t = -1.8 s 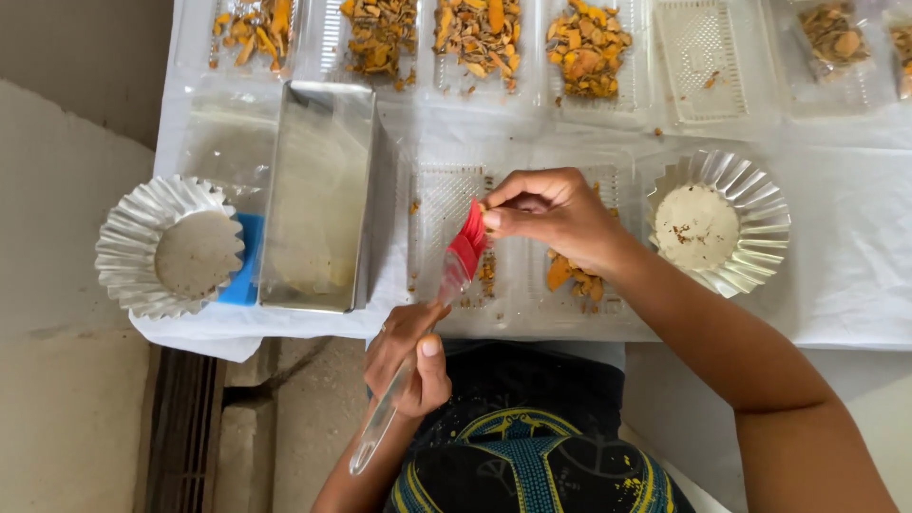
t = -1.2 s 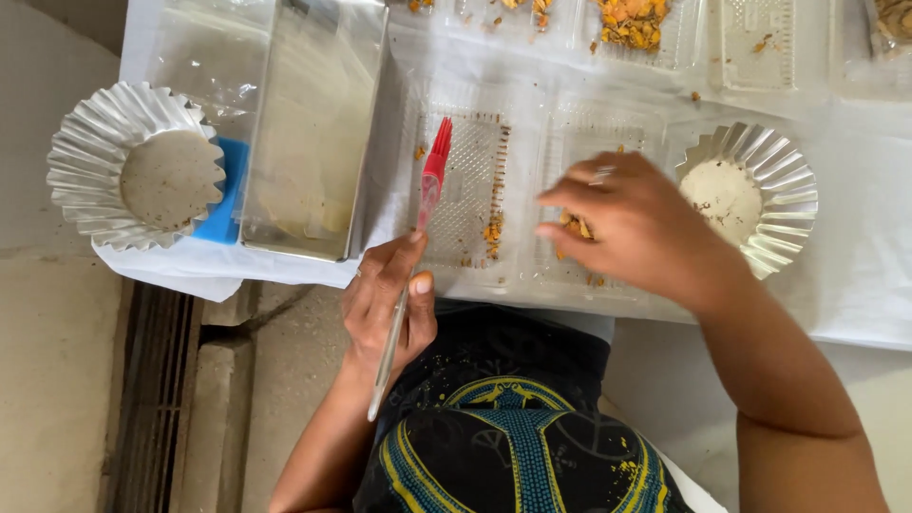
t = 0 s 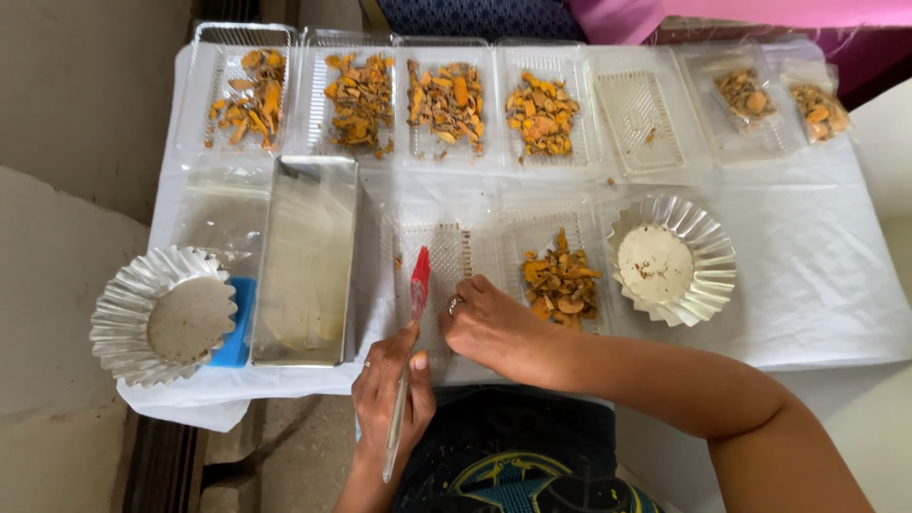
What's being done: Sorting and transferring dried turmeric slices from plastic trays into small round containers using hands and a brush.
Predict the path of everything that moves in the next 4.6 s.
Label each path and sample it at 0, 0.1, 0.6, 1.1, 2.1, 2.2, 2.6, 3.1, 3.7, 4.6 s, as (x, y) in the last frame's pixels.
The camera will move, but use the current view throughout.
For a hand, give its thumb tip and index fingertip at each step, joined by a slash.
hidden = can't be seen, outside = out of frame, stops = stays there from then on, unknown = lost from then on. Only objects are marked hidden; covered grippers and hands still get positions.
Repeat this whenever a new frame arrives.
red silicone brush with clear handle: (413, 328) (413, 328) (423, 367) (406, 351) (446, 313) (447, 311) (431, 304) stops
small clear plastic zip bag: hidden hidden hidden hidden hidden hidden hidden hidden (315, 208) (541, 302)
left hand: (422, 358)/(415, 327) (421, 359)/(414, 327) (411, 415)/(416, 381) (406, 390)/(405, 360) (476, 382)/(453, 314) (466, 382)/(451, 318) (397, 393)/(443, 327) (327, 320)/(317, 300) (280, 323)/(256, 289) (524, 327)/(519, 330)
right hand: (468, 320)/(468, 328) (471, 323)/(468, 325) (462, 273)/(461, 264) (562, 294)/(560, 292) (615, 322)/(601, 293) (579, 351)/(571, 328) (555, 361)/(541, 352) (557, 355)/(546, 339) (567, 336)/(564, 301) (489, 383)/(568, 235)

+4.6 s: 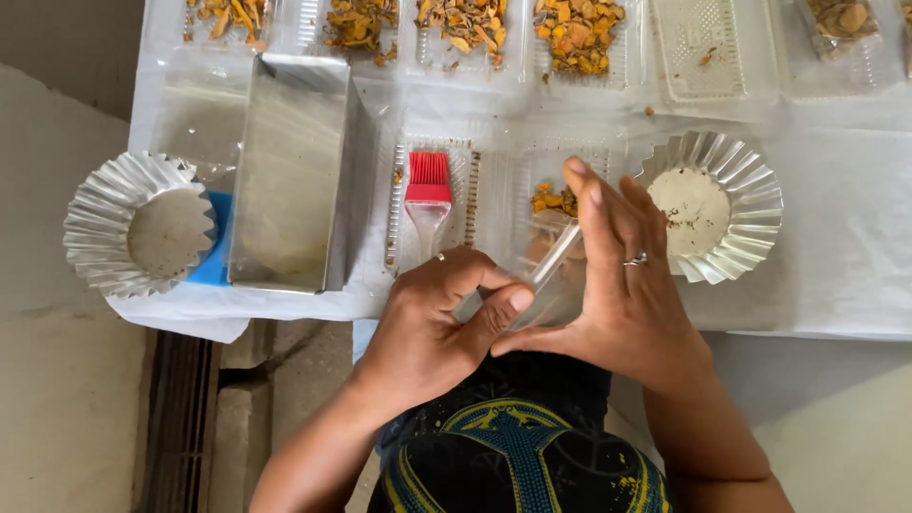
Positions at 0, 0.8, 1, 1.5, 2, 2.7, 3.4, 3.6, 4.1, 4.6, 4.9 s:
small clear plastic zip bag: (549, 268) (539, 286) (548, 306) (529, 295) (524, 319) (546, 276) (512, 360) (513, 392) (529, 395) (562, 398) (588, 363)
left hand: (525, 296)/(519, 298) (516, 314)/(514, 323) (543, 353)/(500, 364) (536, 363)/(513, 371) (554, 392)/(480, 386) (519, 367)/(519, 363) (493, 381)/(543, 345) (522, 428)/(550, 379) (482, 358)/(508, 339) (572, 343)/(564, 346) (567, 303)/(619, 288)
right hand: (483, 347)/(590, 193) (494, 306)/(542, 227) (496, 332)/(549, 262) (503, 378)/(512, 338) (551, 353)/(549, 345) (525, 361)/(527, 378) (471, 448)/(468, 399) (505, 356)/(493, 343) (507, 387)/(503, 343) (544, 339)/(539, 333) (569, 341)/(590, 306)

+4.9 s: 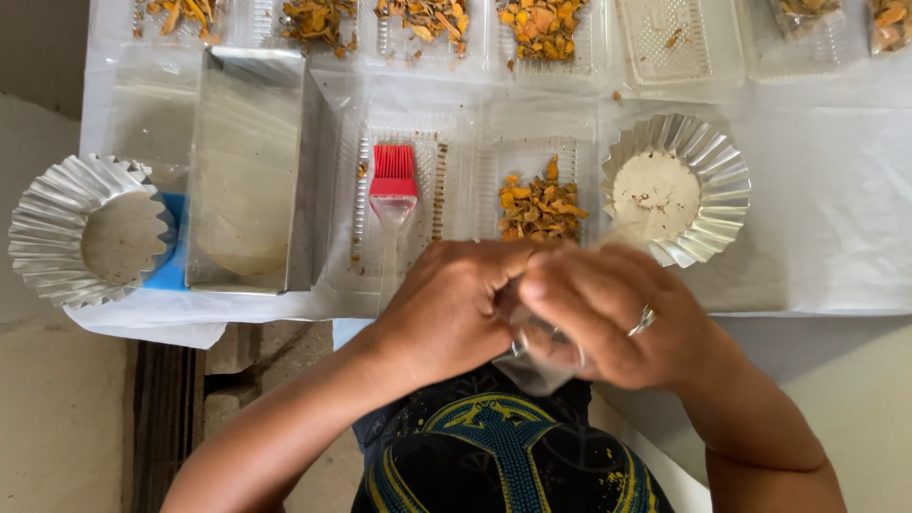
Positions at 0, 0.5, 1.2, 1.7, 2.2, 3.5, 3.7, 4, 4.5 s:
small clear plastic zip bag: (544, 342) (716, 182) (654, 208) (645, 212) (642, 208) (619, 196) (627, 195) (693, 191) (671, 200)
bunch of dried turmeric slices: (539, 208) (539, 208) (551, 226) (548, 231) (549, 226) (579, 176) (600, 183) (550, 186) (548, 216)
left hand: (525, 283)/(574, 265) (531, 265)/(570, 192) (534, 263)/(559, 206) (507, 221)/(541, 217) (527, 223)/(546, 203) (570, 197)/(596, 150) (546, 232)/(624, 143) (586, 167)/(640, 130) (501, 235)/(522, 213)
right hand: (528, 321)/(541, 283) (669, 212)/(683, 126) (633, 251)/(624, 169) (626, 248)/(617, 168) (624, 245)/(622, 162) (575, 234)/(619, 114) (573, 238)/(637, 111) (615, 243)/(747, 120) (608, 234)/(696, 135)

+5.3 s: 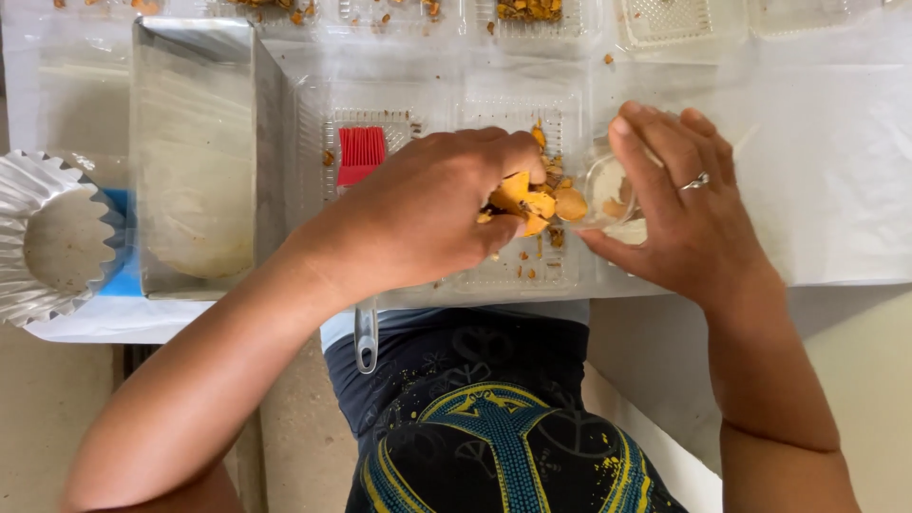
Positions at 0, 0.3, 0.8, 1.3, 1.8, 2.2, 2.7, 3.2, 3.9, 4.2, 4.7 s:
small clear plastic zip bag: (608, 192) (586, 211) (604, 192) (633, 200) (588, 227) (697, 173) (671, 187) (633, 186) (674, 193) (667, 183) (688, 180)
bunch of dried turmeric slices: (527, 200) (551, 172) (584, 187) (619, 206) (593, 233) (704, 183) (675, 195) (638, 192) (658, 188) (667, 186) (688, 187)
left hand: (516, 226)/(525, 199) (552, 200)/(548, 155) (544, 208)/(597, 143) (605, 197)/(621, 180) (572, 211)/(586, 186) (541, 256)/(566, 162) (520, 196)/(534, 202) (560, 195)/(577, 180) (646, 151)/(683, 130) (620, 179)/(693, 62) (603, 114)/(578, 113)
right hand: (566, 219)/(620, 128) (541, 247)/(596, 138) (552, 221)/(629, 105) (563, 237)/(667, 107) (533, 264)/(605, 158) (611, 214)/(777, 75) (596, 218)/(718, 101) (582, 231)/(669, 111) (601, 204)/(662, 121) (593, 233)/(743, 92) (604, 222)/(769, 86)

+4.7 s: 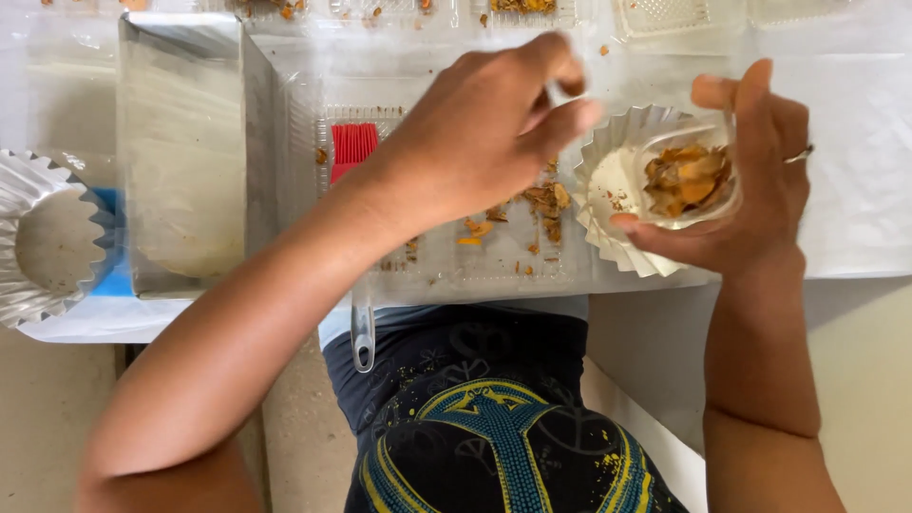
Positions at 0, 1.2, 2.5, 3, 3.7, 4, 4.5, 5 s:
small clear plastic zip bag: (685, 171) (644, 188) (658, 173) (661, 178) (668, 182) (670, 183) (665, 185) (657, 186)
bunch of dried turmeric slices: (685, 178) (646, 191) (660, 175) (664, 181) (671, 184) (673, 185) (668, 188) (658, 187)
left hand: (597, 104)/(573, 103) (526, 217)/(554, 201) (481, 235)/(512, 207) (510, 212)/(546, 207) (545, 210)/(558, 186) (528, 210)/(552, 211) (540, 248)/(545, 247) (516, 223)/(537, 213)
right hand: (602, 215)/(768, 73) (583, 228)/(679, 104) (593, 209)/(709, 86) (597, 221)/(714, 89) (601, 222)/(721, 96) (604, 220)/(723, 95) (602, 222)/(717, 100) (594, 224)/(699, 100)

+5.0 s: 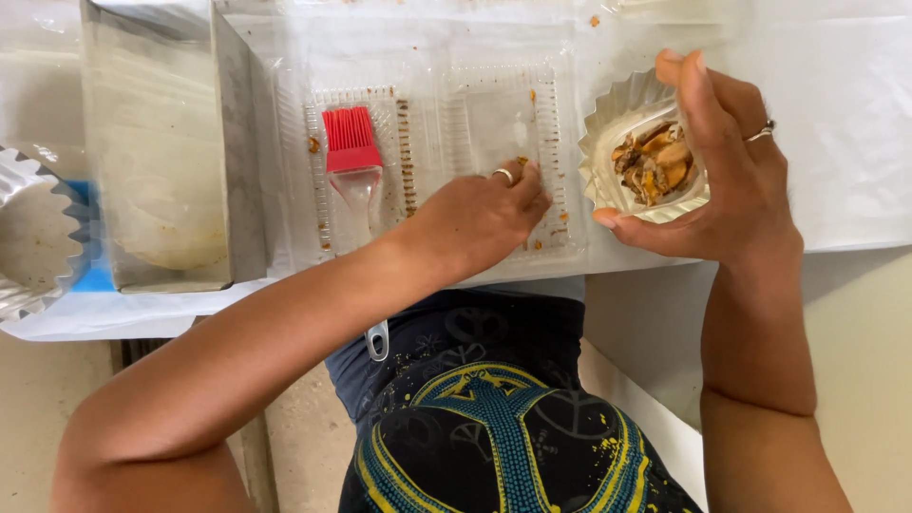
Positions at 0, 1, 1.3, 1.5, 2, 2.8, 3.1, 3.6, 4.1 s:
small clear plastic zip bag: (651, 161) (684, 168) (670, 148) (715, 112) (700, 128) (698, 129) (696, 131) (702, 133) (678, 144)
bunch of dried turmeric slices: (653, 162) (685, 157) (668, 145) (705, 123) (695, 134) (694, 135) (693, 137) (697, 141) (677, 148)
left hand: (509, 206)/(530, 195) (640, 179)/(691, 133) (632, 112)/(692, 82) (558, 224)/(558, 133) (521, 179)/(514, 169) (480, 170)/(517, 155) (526, 186)/(541, 177) (521, 199)/(537, 194) (519, 194)/(532, 205)
right hand: (587, 204)/(695, 67) (630, 197)/(694, 37) (605, 185)/(726, 37) (623, 165)/(783, 15) (616, 175)/(770, 30) (619, 178)/(754, 40) (619, 182)/(768, 36) (622, 185)/(774, 32) (606, 193)/(741, 44)

